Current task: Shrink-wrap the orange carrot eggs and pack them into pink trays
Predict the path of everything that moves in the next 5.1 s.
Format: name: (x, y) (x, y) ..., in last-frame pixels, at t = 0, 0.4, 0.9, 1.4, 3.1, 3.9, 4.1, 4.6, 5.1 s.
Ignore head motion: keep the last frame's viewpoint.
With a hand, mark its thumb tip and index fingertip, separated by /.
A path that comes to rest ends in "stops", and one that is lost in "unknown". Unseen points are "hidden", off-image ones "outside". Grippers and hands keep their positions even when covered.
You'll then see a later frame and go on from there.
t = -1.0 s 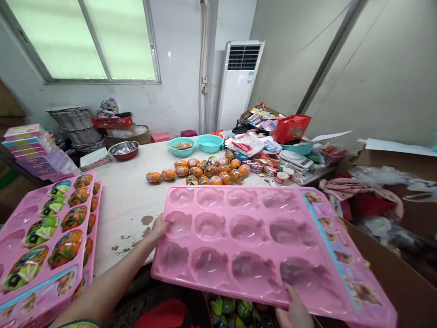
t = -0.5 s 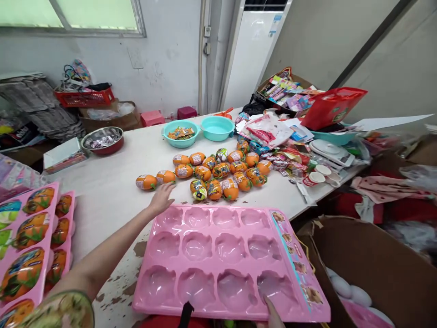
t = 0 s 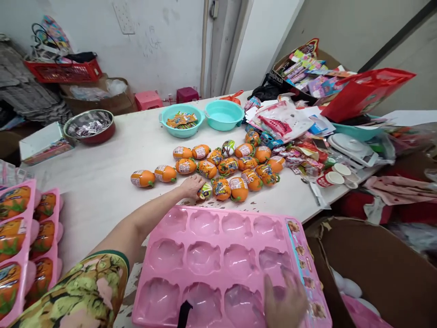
pink plastic tray: (250, 270) (228, 251) stops
green and orange wrapped egg: (203, 190) (177, 217) (168, 217) (163, 206) (168, 205) stops
orange carrot egg: (143, 179) (143, 179) (143, 179) (143, 179) (154, 232) (176, 235) stops
orange carrot egg: (221, 189) (221, 189) (221, 189) (221, 189) (221, 189) (222, 188) (216, 185) (194, 241) (185, 239)
left hand: (198, 193)/(205, 179) (174, 231)/(177, 208) (168, 213)/(166, 212) unknown

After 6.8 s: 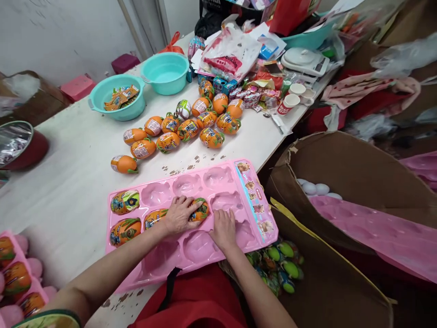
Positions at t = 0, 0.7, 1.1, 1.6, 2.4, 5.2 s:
pink plastic tray: (191, 223) (191, 223) (193, 216) (187, 226) (177, 209) (167, 215)
orange carrot egg: (196, 210) (163, 206) stops
orange carrot egg: (212, 138) (212, 138) (215, 142) (225, 160) (196, 191) (196, 191)
left hand: (200, 222)/(202, 203) (198, 178)/(196, 158) (217, 146)/(216, 135) (228, 167)/(227, 153) (198, 181)/(196, 166) (145, 154)/(141, 155)
right hand: (211, 229)/(213, 213) (197, 229)/(199, 211) (247, 212)/(260, 208) (246, 200)/(248, 208) (232, 173)/(234, 181) (168, 144)/(168, 144)

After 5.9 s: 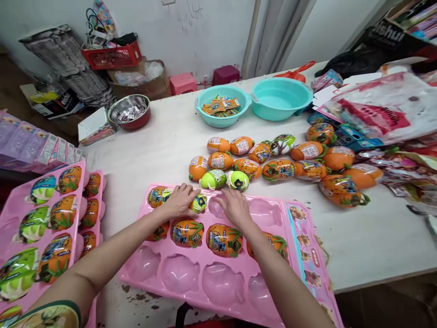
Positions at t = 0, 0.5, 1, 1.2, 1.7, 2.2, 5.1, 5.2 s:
pink plastic tray: (225, 255) (225, 255) (225, 255) (225, 255) (225, 255) (225, 255) (216, 297) (208, 324)
green wrapped egg: (213, 179) (213, 179) (214, 176) (216, 171) (223, 209) (223, 211) (229, 269) (229, 269)
right hand: (217, 196)/(221, 190) (198, 206)/(210, 194) (209, 199)/(212, 191) (228, 195)/(233, 187) (224, 212)/(228, 196) (230, 211)/(240, 205) (244, 292)/(239, 263) (243, 308)/(237, 283)

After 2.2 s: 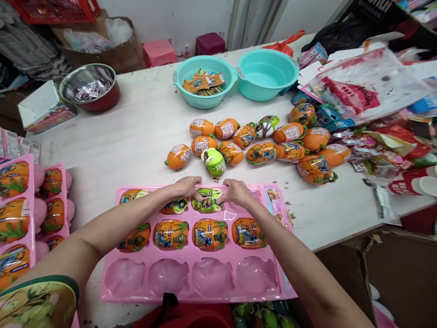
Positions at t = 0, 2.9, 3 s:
pink plastic tray: (205, 244) (202, 281) (194, 309)
green wrapped egg: (208, 200) (213, 254) (213, 254)
right hand: (214, 199)/(224, 192) (227, 274)/(223, 247) (226, 289)/(221, 265)

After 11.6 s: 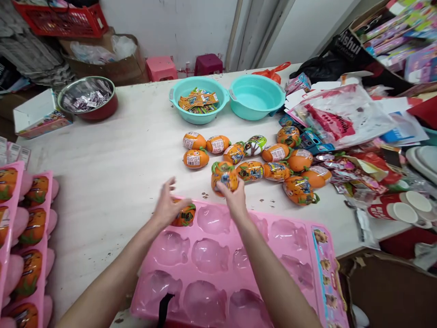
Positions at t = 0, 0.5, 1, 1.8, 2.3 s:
orange carrot egg: (224, 178) (214, 220) (208, 224) (204, 227) (201, 225)
left hand: (192, 201)/(179, 181) (210, 232)/(218, 211) (213, 222)/(213, 212) (210, 212)/(208, 213) (206, 209)/(205, 211)
right hand: (218, 183)/(229, 178) (222, 232)/(223, 211) (220, 224)/(222, 216) (215, 223)/(220, 219) (212, 222)/(214, 215)

